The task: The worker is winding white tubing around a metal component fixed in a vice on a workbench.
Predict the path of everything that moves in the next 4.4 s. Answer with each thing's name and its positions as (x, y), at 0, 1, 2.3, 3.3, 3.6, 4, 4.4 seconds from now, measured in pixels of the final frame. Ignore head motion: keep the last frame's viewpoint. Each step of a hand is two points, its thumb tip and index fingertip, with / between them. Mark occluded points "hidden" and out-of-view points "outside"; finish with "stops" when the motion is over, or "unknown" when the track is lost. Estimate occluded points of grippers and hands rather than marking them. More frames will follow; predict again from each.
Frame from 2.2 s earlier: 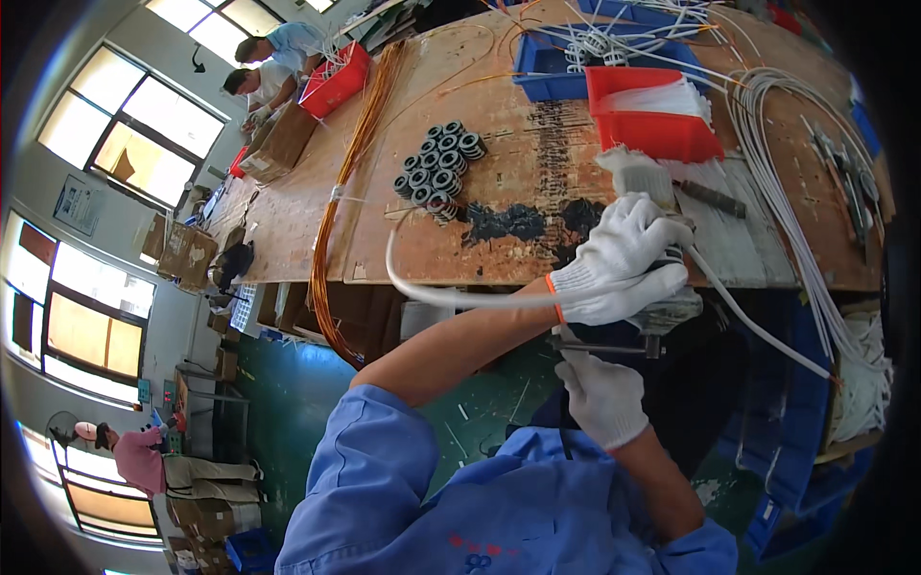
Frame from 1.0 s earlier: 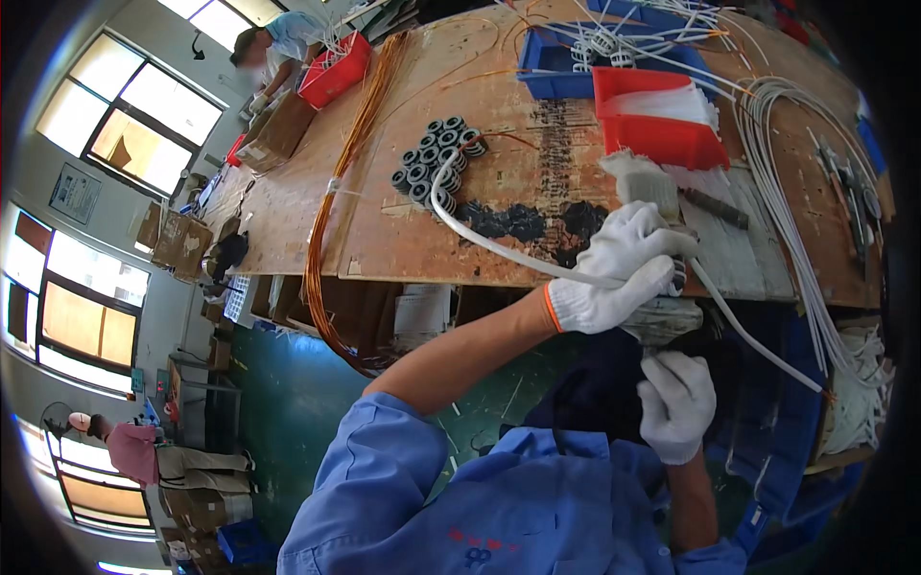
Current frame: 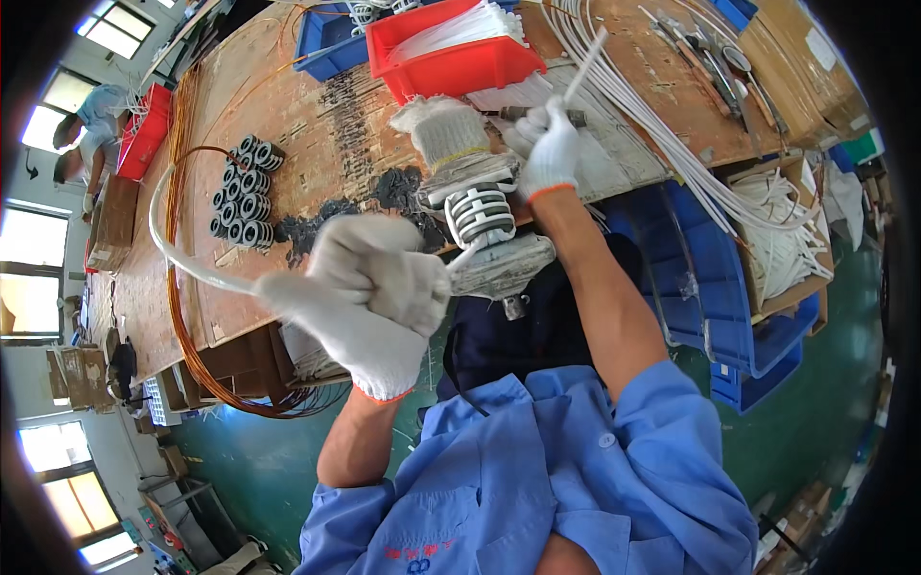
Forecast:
stacked ring core with white windings: (479, 214) (479, 214) (488, 207) (471, 235) (485, 207) stops
white-sleeved copper wire: (468, 252) (408, 326) (437, 171) (513, 230) (491, 254) (371, 185) (408, 254)
left hand: (237, 292)/(388, 276) (164, 367)/(305, 333) (459, 198)/(421, 143) (504, 272)/(498, 257) (423, 272)/(440, 259) (377, 219)/(436, 287) (356, 165)/(397, 179)
right hand: (569, 99)/(545, 124) (387, 35)/(397, 34) (493, 368)/(502, 339) outside (469, 3)/(466, 18) outside outside/(399, 23)

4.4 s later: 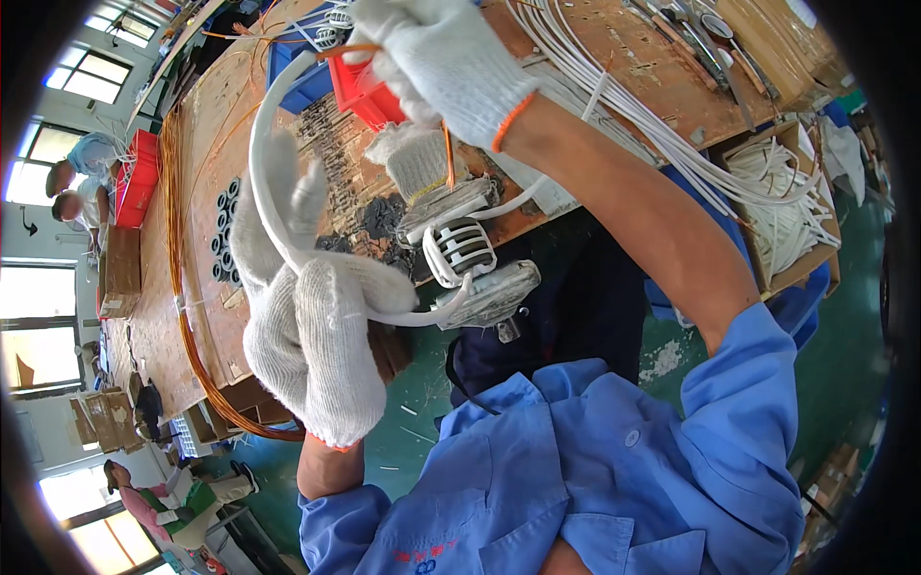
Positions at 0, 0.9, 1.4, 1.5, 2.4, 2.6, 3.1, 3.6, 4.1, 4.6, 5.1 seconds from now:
stacked ring core with white windings: (460, 250) (460, 250) (460, 250) (460, 250) (461, 241) (464, 247) (460, 242) (465, 269) (465, 248) (465, 249) (457, 247)
white-sleeved copper wire: (389, 316) (402, 250) (422, 238) (420, 233) (494, 281) (479, 251) (473, 247) (498, 304) (485, 280) (514, 282) (486, 246)
left hand: (313, 263)/(363, 251) (244, 131)/(315, 61) (364, 116)/(429, 105) (398, 142)/(411, 128) (465, 232)/(469, 187) (487, 261)/(473, 204) (484, 263)/(456, 203) (455, 216)/(461, 198) (459, 233)/(459, 211) (451, 234)/(445, 211) (490, 266)/(450, 198)
right hand: (361, 17)/(350, 62) (380, 204)/(387, 191) (486, 314)/(472, 304) (479, 303)/(481, 297) (683, 386)/(668, 443) (684, 413)/(649, 457) (493, 361)/(510, 308) (481, 306)/(504, 303) (490, 387)/(499, 351) (659, 244)/(622, 318) (517, 205)/(522, 192)

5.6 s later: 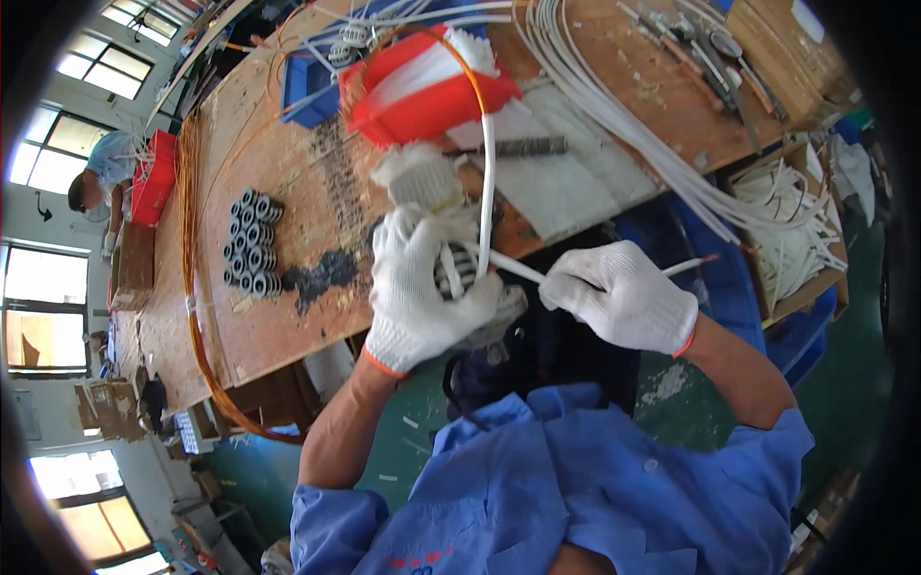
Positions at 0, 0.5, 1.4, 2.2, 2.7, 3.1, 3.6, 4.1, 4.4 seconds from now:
stacked ring core with white windings: (456, 269) (459, 277) (457, 276) (466, 279) hidden hidden hidden (472, 288) (472, 288)
white-sleeved copper wire: (484, 256) (488, 258) (484, 259) (483, 257) (552, 259) (547, 265) (535, 276) (486, 256) (477, 276)
white zip tie: hidden hidden (478, 215) (474, 228) (532, 228) (539, 224) (535, 232) (530, 240) (510, 271)
left hand: (471, 276)/(461, 239) (490, 289)/(459, 252) (460, 210)/(457, 220) (419, 246)/(426, 240) (529, 256)/(527, 237) (533, 252)/(505, 247) (519, 244)/(509, 227) (551, 181)/(534, 199) (474, 138)/(468, 174)
right hand: (546, 295)/(557, 301) (472, 45)/(483, 57) (535, 274)/(527, 286) (507, 220)/(503, 242) (518, 219)/(538, 186) (512, 237)/(542, 192) (528, 251)/(533, 228) (586, 282)/(567, 225) (594, 307)/(536, 350)

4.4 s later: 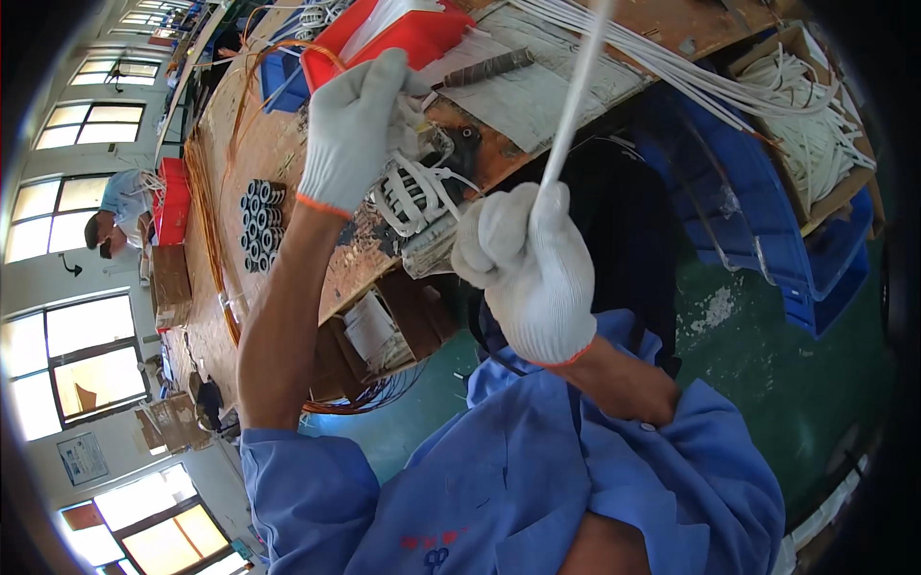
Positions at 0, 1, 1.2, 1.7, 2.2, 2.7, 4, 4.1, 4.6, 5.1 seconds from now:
stacked ring core with white windings: (414, 197) (420, 182) (411, 191) (420, 214) (327, 230) (338, 269) (391, 203) (386, 212) (362, 213) (364, 208)
white-sleeved copper wire: (439, 194) (452, 208) (445, 185) (452, 215) (370, 189) (378, 223) (348, 220) (335, 220) (319, 204) (317, 201)
metal vise handle: (487, 278) (487, 278) (487, 278) (522, 262) (502, 281) (502, 281) hidden hidden hidden hidden
white zip tie: (458, 177) (437, 168) (485, 148) (467, 150) (283, 46) (271, 108) hidden hidden hidden hidden
left hand: (407, 64)/(421, 101) (460, 194)/(428, 168) (453, 250)/(436, 138) (414, 208)/(445, 191) (354, 239)/(367, 160) (397, 303)/(379, 210) (416, 227)/(387, 180) (406, 219)/(382, 186) (329, 190)/(345, 195) (358, 195)/(345, 186)
right hand: (564, 200)/(510, 259) (453, 72)/(481, 114) (585, 68)/(554, 95) (533, 204)/(547, 210) (544, 248)/(523, 198) (406, 234)/(360, 104) outside (653, 20)/(655, 5) (814, 265)/(823, 254) (803, 241)/(798, 247)

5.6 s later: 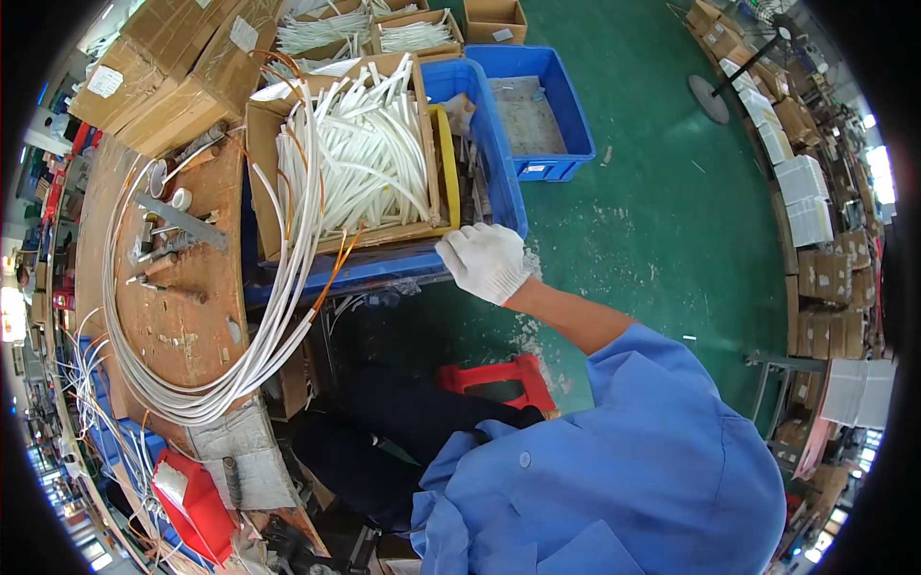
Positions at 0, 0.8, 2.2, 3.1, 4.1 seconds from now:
stacked ring core with white windings: hidden hidden hidden outside (332, 562)
metal pick tool with taped handle: hidden hidden hidden (346, 282) outside
left hand: outside outside (296, 560)/(270, 572) outside outside
right hand: (446, 246)/(457, 247) (457, 191)/(459, 191) (477, 166)/(475, 177) (404, 308)/(394, 285) outside/(334, 571)

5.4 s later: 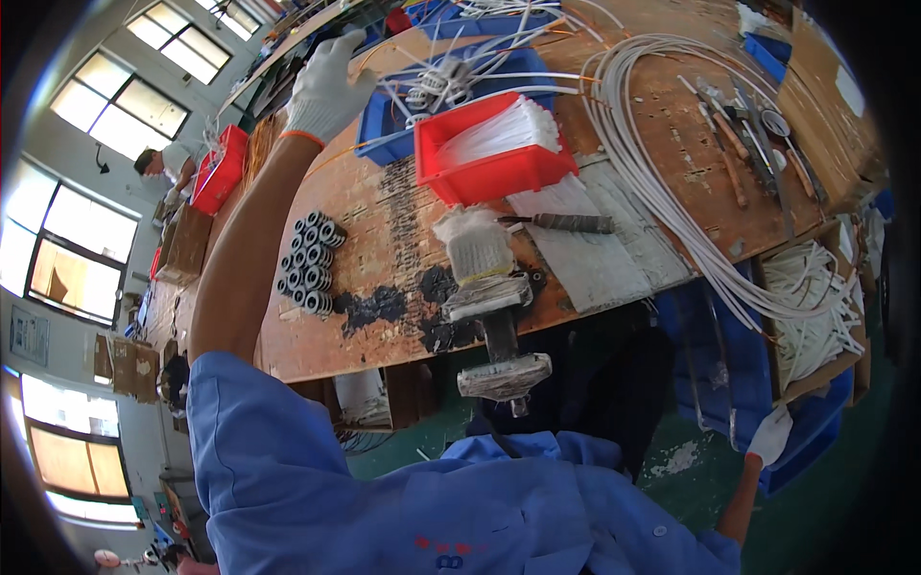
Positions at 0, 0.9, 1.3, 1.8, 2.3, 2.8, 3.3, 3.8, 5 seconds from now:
metal vise handle: (520, 407) (520, 407) (493, 409) (534, 395) (560, 402) (475, 406) (519, 398) stops
stacked dark ring core: (318, 302) (335, 304) (485, 333) stops
white-sleeved copper wire: hidden hidden hidden hidden hidden hidden (675, 219) (663, 171) (644, 385)
left hand: (370, 69)/(358, 36) (351, 302)/(347, 298) (485, 346)/(474, 303) (486, 347)/(476, 308) (484, 345)/(473, 310) (499, 346)/(496, 295) (391, 360)/(425, 334) (373, 372)/(430, 328) (657, 408)/(674, 412)
right hand: (784, 406)/(783, 408) (779, 402)/(788, 397) (501, 426)/(504, 422) (534, 419)/(552, 379) (531, 421)/(567, 362) (436, 439)/(430, 408) (677, 231)/(682, 224) (682, 196)/(690, 198) (616, 514)/(626, 501)

